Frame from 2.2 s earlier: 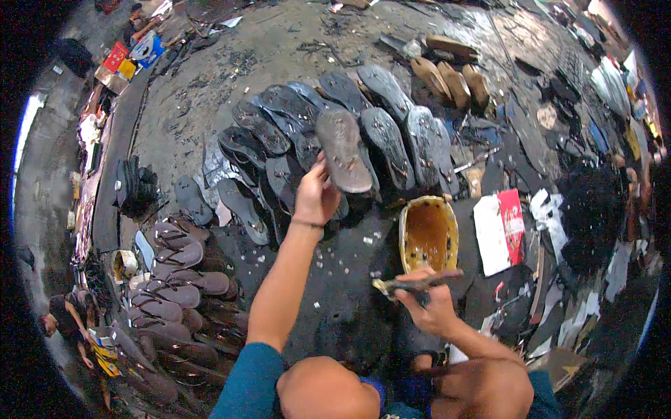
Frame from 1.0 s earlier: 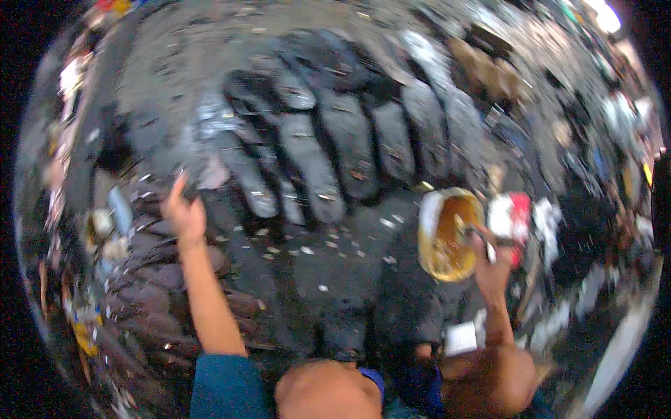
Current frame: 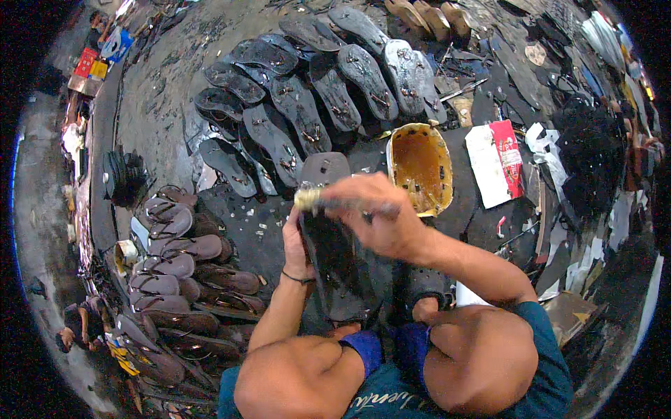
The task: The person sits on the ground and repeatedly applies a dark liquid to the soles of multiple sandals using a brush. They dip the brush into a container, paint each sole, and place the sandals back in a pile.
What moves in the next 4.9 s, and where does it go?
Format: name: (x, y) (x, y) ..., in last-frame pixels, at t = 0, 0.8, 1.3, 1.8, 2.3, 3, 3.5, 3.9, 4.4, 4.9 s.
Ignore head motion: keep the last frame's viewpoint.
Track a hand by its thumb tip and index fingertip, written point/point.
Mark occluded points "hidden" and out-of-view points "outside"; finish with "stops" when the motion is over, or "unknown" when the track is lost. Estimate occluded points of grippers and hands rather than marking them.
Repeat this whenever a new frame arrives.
wooden-handled glue brush: (346, 203) (376, 149) (413, 168) (456, 216) (340, 161) (337, 270) (363, 238) (446, 203) (439, 162) (460, 193)
brown flip-flop sandal: (333, 236) (322, 240) (296, 274) (305, 264) (320, 197) (325, 179) (315, 123) (345, 22) stops
brown flip-flop sandal: hidden hidden hidden hidden hidden hidden hidden hidden (147, 356) (130, 338)
left hand: (298, 205)/(320, 192) (279, 220)/(315, 198) (269, 247)/(292, 235) (278, 283)/(298, 274) (287, 201)/(314, 188) (302, 186)/(326, 172) (289, 125)/(314, 116) (332, 34)/(340, 32) (269, 241)/(264, 229) (142, 347)/(131, 340)
right hand: (347, 233)/(330, 212) (359, 160)/(358, 144) (386, 198)/(389, 188) (451, 233)/(457, 219) (330, 201)/(319, 187) (335, 263)/(310, 247) (357, 259)/(342, 242) (423, 216)/(426, 204) (439, 167)/(445, 159) (451, 197)/(458, 186)

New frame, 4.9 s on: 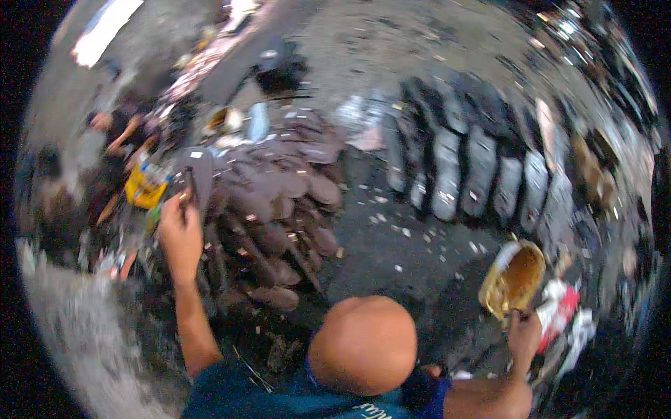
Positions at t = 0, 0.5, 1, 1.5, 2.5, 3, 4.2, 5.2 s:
wooden-handled glue brush: (521, 316) (528, 300) (508, 250) (533, 220) (539, 310) (495, 242) (477, 320) (551, 303)
brown flip-flop sandal: (194, 189) (413, 263) (435, 285) (443, 266) (380, 276) (450, 243) (446, 216) (407, 144)
left hand: (199, 206)/(193, 190) (423, 277)/(429, 249) (432, 240)/(451, 243) (435, 235)/(464, 241) (339, 254)/(359, 262) (427, 228)/(451, 237) (427, 201)/(448, 207) (249, 215)/(232, 188)
right hand: (515, 315)/(523, 311) (529, 298)/(522, 289) (480, 264)/(487, 250) (506, 241)/(514, 229) (523, 308)/(528, 309) (467, 264)/(474, 250) (450, 308)/(455, 292) (533, 298)/(539, 293)

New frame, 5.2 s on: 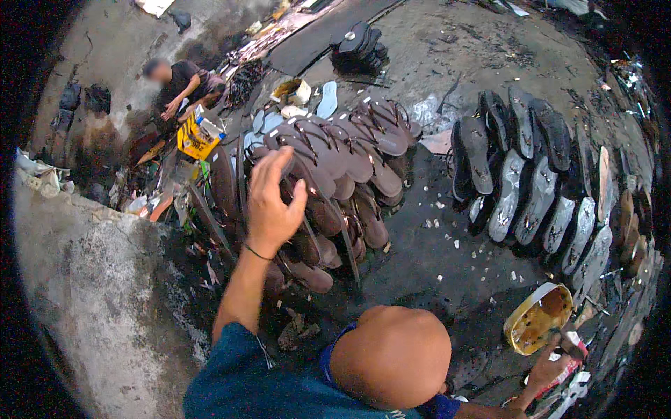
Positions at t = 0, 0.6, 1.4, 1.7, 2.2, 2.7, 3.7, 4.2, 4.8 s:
wooden-handled glue brush: (566, 347) (538, 354) (527, 359) (523, 370) (517, 298) (504, 310) (571, 343) (562, 330) (548, 318)
brown flip-flop sandal: (252, 194) (253, 181) (457, 284) (465, 283) (488, 283) (482, 287) (418, 274) (450, 248) (474, 252)
left hand: (309, 184)/(298, 151) (279, 175)/(292, 144) (414, 298)/(445, 287) (443, 311)/(461, 282) (493, 244)/(508, 257) (488, 251)/(506, 260) (406, 243)/(426, 255) (441, 238)/(456, 253) (472, 235)/(484, 250)
right hand: (552, 337)/(558, 335) (527, 356)/(532, 352) (514, 365)/(521, 368) (510, 371)/(511, 367) (508, 301)/(514, 285) (498, 308)/(509, 294) (558, 328)/(566, 324) (548, 329)/(554, 326) (544, 315)/(550, 313)

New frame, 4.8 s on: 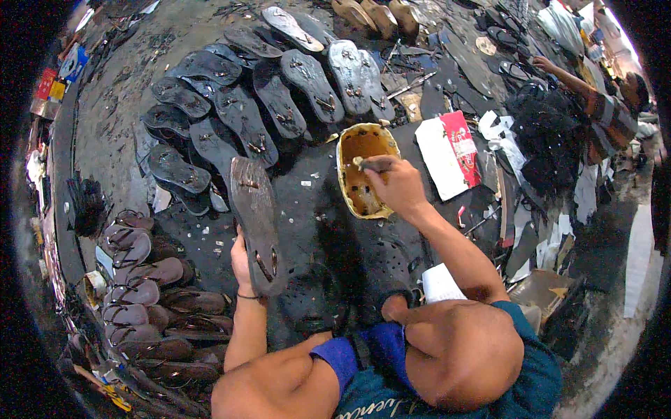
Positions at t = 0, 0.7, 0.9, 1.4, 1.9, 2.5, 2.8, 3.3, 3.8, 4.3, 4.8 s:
wooden-handled glue brush: (374, 164) (338, 183) (288, 195) (306, 268) (315, 337) (344, 231) (375, 192) (417, 151) (425, 181) (400, 209) (262, 242)
brown flip-flop sandal: (257, 225) (258, 195) (272, 206) (226, 195) (268, 192) (159, 172) (144, 157) (142, 148) stops
brown flip-flop sandal: hidden hidden hidden hidden (131, 253) (131, 253) (131, 253) (138, 248) (135, 261) (260, 260) (249, 258)
brown flip-flop sandal: hidden hidden hidden hidden hidden (116, 242) (116, 242) (127, 232) (135, 257) (314, 281) (314, 281)
left hand: (236, 224)/(258, 216) (240, 193)/(267, 188) (247, 212)/(273, 199) (217, 205)/(239, 192) (256, 187)/(285, 176) (155, 185)/(158, 171) (144, 175)/(150, 167) (119, 238)/(125, 242) (145, 277)/(145, 265) (283, 259)/(269, 237) (215, 232)/(239, 216)
right hand: (366, 170)/(370, 160) (318, 205)/(310, 191) (281, 221)/(267, 200) (294, 280)/(263, 258) (308, 315)/(278, 310) (338, 251)/(333, 240) (360, 206)/(360, 200) (401, 166)/(407, 157) (414, 193)/(419, 187) (392, 226)/(389, 219) (265, 252)/(242, 243)

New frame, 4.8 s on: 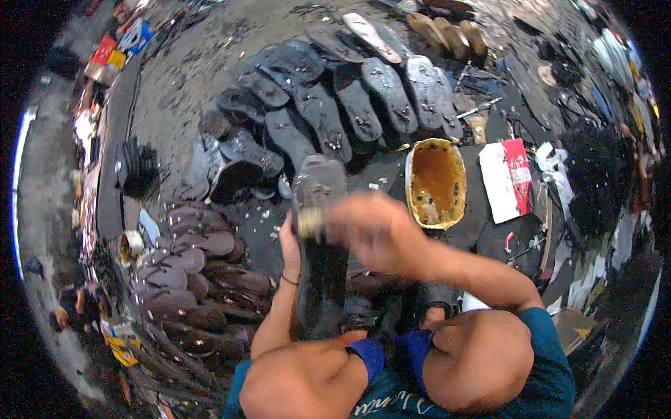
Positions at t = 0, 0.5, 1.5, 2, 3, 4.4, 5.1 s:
wooden-handled glue brush: (346, 226) (361, 263) (473, 166) (388, 205) (360, 334) (469, 235) (407, 149)
brown flip-flop sandal: (321, 241) (337, 233) (301, 264) (328, 190) (332, 183) (308, 131) (308, 131)
brown flip-flop sandal: (377, 283) (377, 283) (377, 283) (377, 283) (377, 283) (333, 240) (358, 240)
left hand: (290, 211)/(318, 201) (303, 210)/(334, 194) (284, 269)/(301, 255) (311, 194)/(335, 189) (306, 186)/(334, 176) (343, 268)/(334, 251) (316, 218)/(349, 206)
right hand: (345, 236)/(328, 223) (358, 269)/(347, 259) (454, 177)/(458, 169) (366, 233)/(364, 216) (361, 322)/(336, 310) (461, 250)/(460, 243) (389, 174)/(389, 151)

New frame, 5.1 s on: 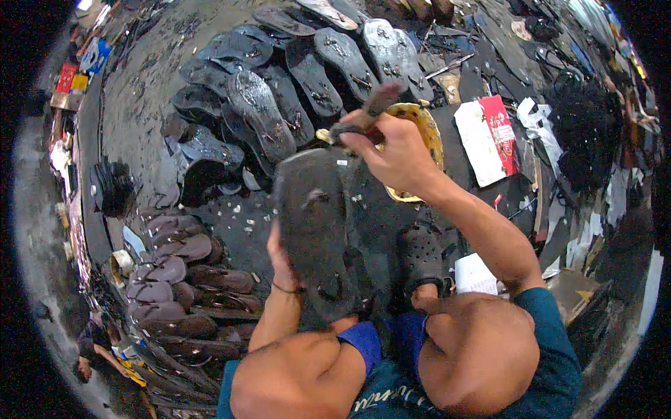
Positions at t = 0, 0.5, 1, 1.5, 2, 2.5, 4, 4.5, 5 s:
wooden-handled glue brush: (360, 119) (372, 120) (408, 149) (447, 215) (348, 270) (317, 270) (433, 143) (465, 197) (318, 232)
brown flip-flop sandal: (315, 233) (307, 228) (281, 270) (280, 255) (265, 181) (307, 180) (196, 87) stops
brown flip-flop sandal: (202, 180) (202, 180) (202, 180) (202, 180) (202, 180) (202, 180) (203, 192) (314, 236) (313, 228)
left hand: (274, 211)/(309, 191) (264, 218)/(295, 193) (245, 246)/(262, 231) (262, 243)/(277, 247) (234, 205)/(271, 179) (283, 187)/(310, 177) (196, 213)/(189, 196) (334, 260)/(312, 232) (275, 196)/(302, 181)
right hand: (342, 150)/(339, 125) (348, 136)/(348, 124) (379, 169)/(380, 156) (447, 234)/(447, 221) (338, 272)/(312, 252) (315, 256)/(291, 243) (423, 149)/(425, 144) (460, 217)/(469, 209) (326, 241)/(302, 231)

